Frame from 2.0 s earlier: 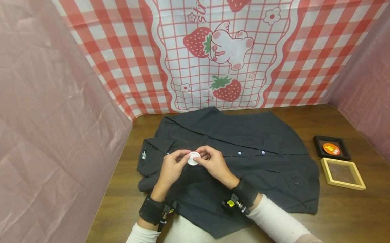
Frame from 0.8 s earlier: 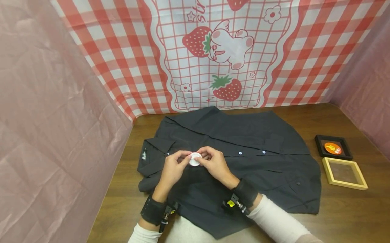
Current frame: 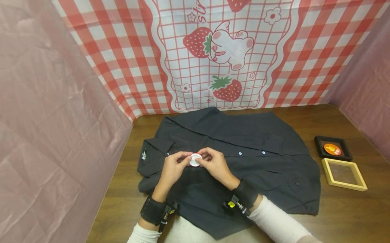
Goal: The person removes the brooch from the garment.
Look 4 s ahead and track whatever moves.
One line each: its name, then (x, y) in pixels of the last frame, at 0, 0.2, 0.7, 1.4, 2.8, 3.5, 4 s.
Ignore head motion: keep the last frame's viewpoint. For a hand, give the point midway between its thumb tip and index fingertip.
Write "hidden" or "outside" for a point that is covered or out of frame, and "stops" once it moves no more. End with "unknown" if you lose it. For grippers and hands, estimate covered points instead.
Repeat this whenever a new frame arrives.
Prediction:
round red brooch with white back: (196, 160) (196, 160) (196, 159) (196, 159) (200, 161) (203, 161) (206, 159)
right hand: (200, 157) (201, 157) (201, 157) (200, 159) (201, 162) (206, 163) (209, 161)

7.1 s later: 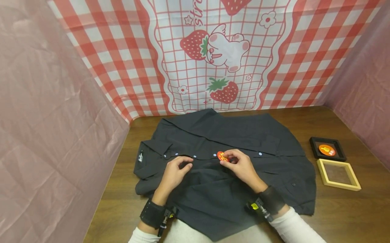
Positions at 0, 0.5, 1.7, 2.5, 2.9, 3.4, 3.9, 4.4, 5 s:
round red brooch with white back: (223, 157) (226, 157) (235, 156) (242, 157) (246, 156) (251, 157) (255, 156) (257, 156) (260, 155)
right hand: (225, 159) (229, 158) (237, 158) (244, 158) (249, 158) (254, 159) (258, 157) (260, 157) (263, 157)

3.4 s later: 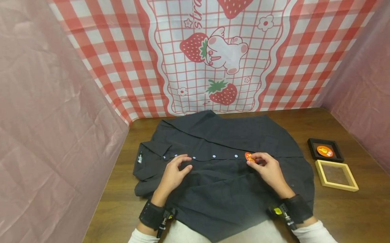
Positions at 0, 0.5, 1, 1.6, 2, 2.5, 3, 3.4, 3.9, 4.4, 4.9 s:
round red brooch with white back: (250, 158) (254, 157) (256, 157) (259, 156) (265, 155) (271, 154) (279, 156) (285, 157) (297, 157) (310, 158) (325, 163)
right hand: (252, 160) (257, 158) (259, 158) (262, 158) (268, 156) (274, 155) (282, 157) (287, 159) (299, 158) (311, 160) (327, 163)

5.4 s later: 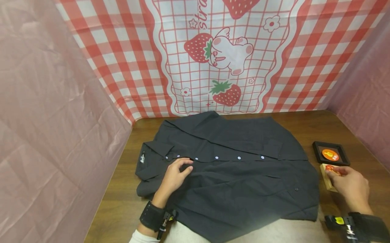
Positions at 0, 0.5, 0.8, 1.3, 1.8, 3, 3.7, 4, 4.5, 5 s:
right hand: (335, 169) (333, 172) (337, 173) (333, 173) (333, 174) (334, 172) (333, 172) (330, 169) (312, 161) (300, 157)

